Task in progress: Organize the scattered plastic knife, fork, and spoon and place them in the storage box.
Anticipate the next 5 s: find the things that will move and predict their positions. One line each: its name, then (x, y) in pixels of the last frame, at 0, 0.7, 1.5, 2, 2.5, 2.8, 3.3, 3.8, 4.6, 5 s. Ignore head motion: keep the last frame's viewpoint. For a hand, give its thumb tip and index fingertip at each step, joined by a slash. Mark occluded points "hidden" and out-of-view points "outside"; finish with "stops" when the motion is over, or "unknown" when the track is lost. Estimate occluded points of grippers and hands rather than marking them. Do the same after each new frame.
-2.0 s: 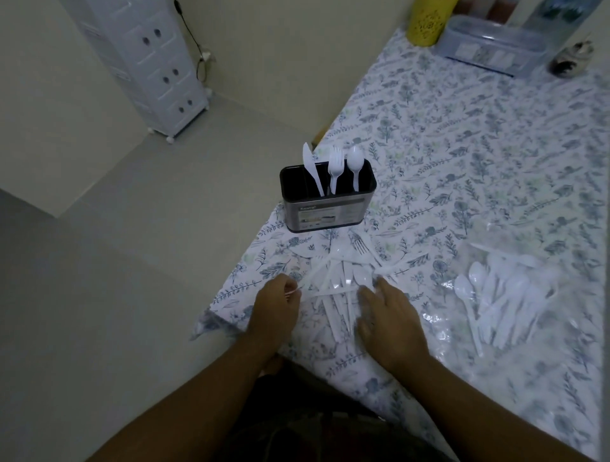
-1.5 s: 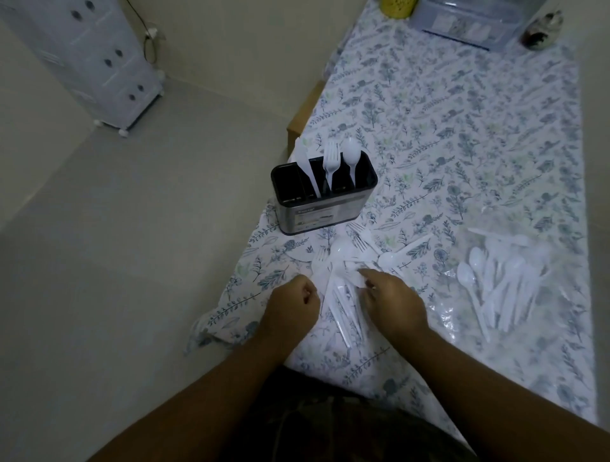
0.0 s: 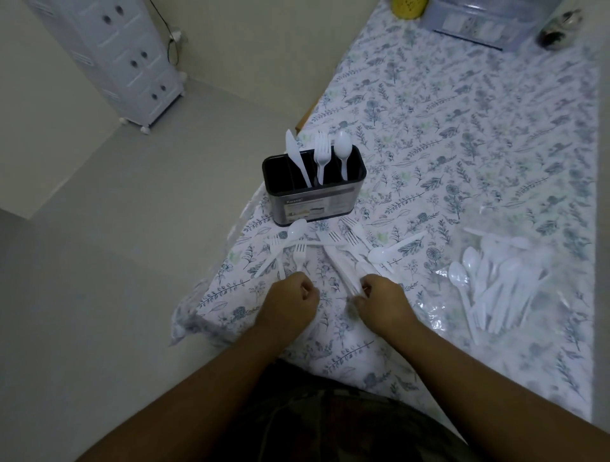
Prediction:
bunch of white plastic knives: (345, 271) (369, 278) (356, 290) (351, 295) (351, 297) (347, 300) (346, 299) (342, 296) (358, 304) (379, 296)
left hand: (316, 286)/(310, 294) (346, 295)/(344, 308) (341, 285)/(340, 297) (353, 285)/(357, 292) (349, 285)/(349, 298) (343, 285)/(344, 296) (342, 281)/(339, 297) (339, 283)/(342, 290) (351, 284)/(355, 300) (345, 276)/(333, 293)
right hand: (357, 296)/(360, 299) (369, 306)/(365, 306) (355, 315)/(349, 306) (358, 307)/(354, 312) (349, 316)/(367, 331) (357, 301)/(345, 310) (357, 307)/(351, 316) (357, 313)/(353, 309) (368, 290)/(355, 284) (372, 305)/(368, 289)

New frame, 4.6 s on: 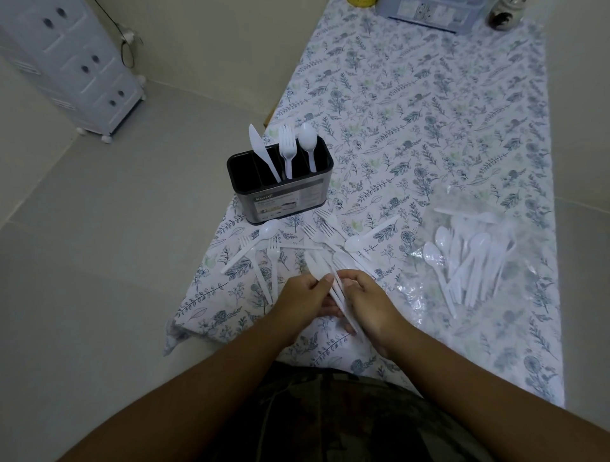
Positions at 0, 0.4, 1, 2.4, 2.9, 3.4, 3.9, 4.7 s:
bunch of white plastic knives: (337, 293) (358, 284) (346, 285) (359, 288) (384, 285) (380, 290) (357, 296) (394, 279)
left hand: (329, 275)/(334, 290) (323, 268)/(313, 286) (329, 304)/(323, 318) (345, 311)/(339, 310) (344, 288)/(353, 258) (341, 287)/(332, 283) (346, 294)/(347, 288) (324, 286)/(317, 253)
right hand: (346, 278)/(333, 275) (352, 293)/(346, 278) (336, 283)/(335, 296) (349, 293)/(348, 296) (375, 299)/(369, 289) (362, 298)/(368, 296) (350, 291)/(341, 286) (380, 280)/(381, 269)

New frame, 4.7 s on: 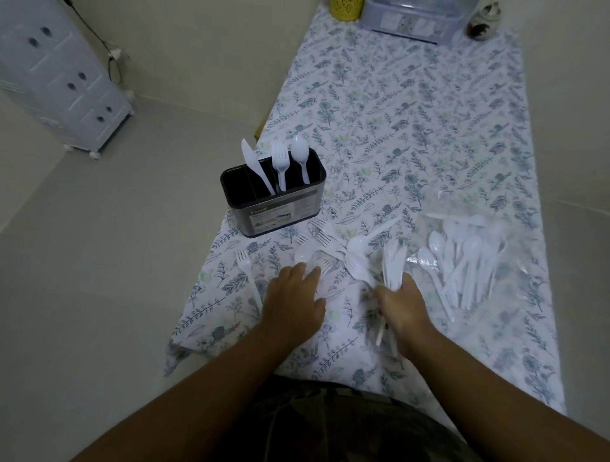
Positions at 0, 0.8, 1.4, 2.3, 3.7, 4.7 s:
bunch of white plastic knives: (391, 286) (376, 296) (348, 292) (277, 161) (266, 178) (266, 178)
bunch of white plastic forks: (331, 246) (331, 246) (331, 246) (331, 246) (331, 246) (337, 299)
left hand: (322, 296)/(314, 263) (349, 282)/(350, 275) (343, 292)/(340, 281) (267, 171)/(262, 150) (265, 269)/(257, 282) (332, 284)/(333, 286)
right hand: (378, 287)/(378, 276) (363, 305)/(361, 294) (355, 291)/(334, 290) (272, 168)/(265, 152) (315, 281)/(310, 277) (345, 300)/(346, 319)

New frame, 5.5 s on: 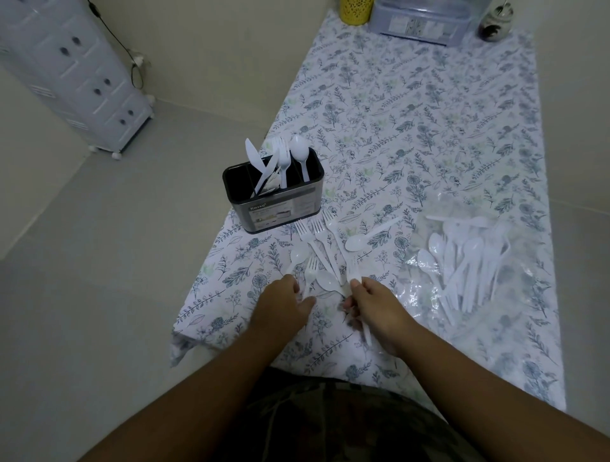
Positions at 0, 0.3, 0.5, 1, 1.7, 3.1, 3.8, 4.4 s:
bunch of white plastic forks: (358, 297) (356, 305) (353, 301) (362, 295) (371, 277) (367, 287) (384, 279) (342, 260)
left hand: (312, 296)/(299, 295) (299, 291)/(294, 296) (322, 292)/(323, 289) (317, 259)/(317, 268) (341, 260)/(342, 273) (357, 275)/(360, 281) (338, 218)/(333, 228) (343, 251)/(334, 248)
right hand: (355, 281)/(346, 296) (347, 290)/(346, 300) (345, 283)/(342, 291) (356, 285)/(358, 297) (364, 280)/(365, 281) (361, 280)/(351, 281) (378, 275)/(375, 281) (337, 269)/(328, 272)

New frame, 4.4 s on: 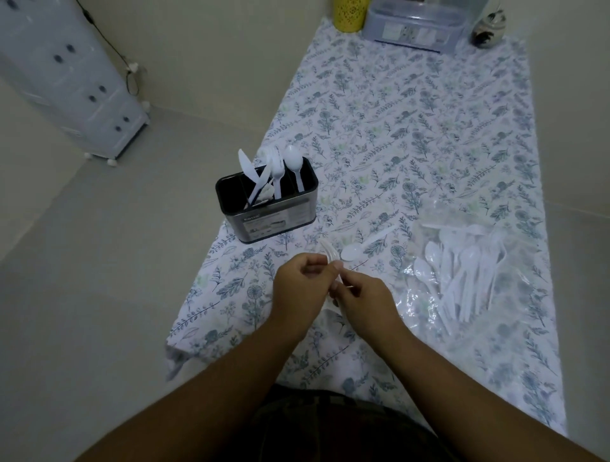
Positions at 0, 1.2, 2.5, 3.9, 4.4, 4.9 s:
bunch of white plastic forks: (336, 271) (290, 167) (274, 170) stops
white plastic spoon: (288, 278) (288, 278) (288, 278) (392, 312) (369, 263) (356, 278)
left hand: (338, 263)/(328, 259) (289, 169)/(277, 157) (279, 220)/(274, 224) (343, 253)/(342, 255) (352, 247)/(356, 250) (341, 266)/(343, 254)
right hand: (332, 280)/(323, 284) (293, 167)/(285, 154) (317, 225)/(313, 226) (390, 295)/(378, 298) (375, 264)/(368, 267) (352, 266)/(346, 280)

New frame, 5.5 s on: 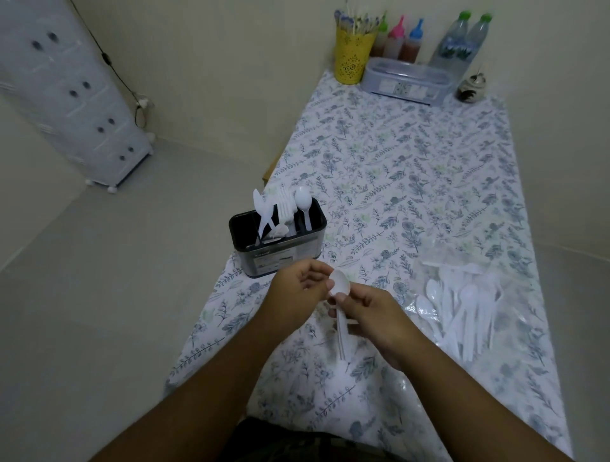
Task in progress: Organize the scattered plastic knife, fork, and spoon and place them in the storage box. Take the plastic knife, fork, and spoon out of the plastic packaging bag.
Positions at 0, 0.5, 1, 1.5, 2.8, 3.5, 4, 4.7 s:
white plastic spoon: (340, 307) (318, 258) (312, 176) (318, 210) (317, 220) stops
clear plastic bag of cutlery: (463, 310) (463, 310) (463, 310) (463, 310) (463, 310) (528, 352) (534, 357) (530, 361)
left hand: (329, 283)/(331, 274) (311, 218)/(319, 213) (303, 167)/(310, 154) (305, 194)/(310, 182) (377, 389)/(397, 377) (396, 424)/(413, 392) (409, 431)/(427, 398) (448, 349)/(442, 352)
right hand: (340, 291)/(327, 285) (322, 247)/(323, 231) (315, 171)/(319, 160) (323, 200)/(324, 195) (422, 401)/(429, 403) (455, 383)/(453, 388) (472, 376)/(469, 371) (449, 369)/(438, 361)

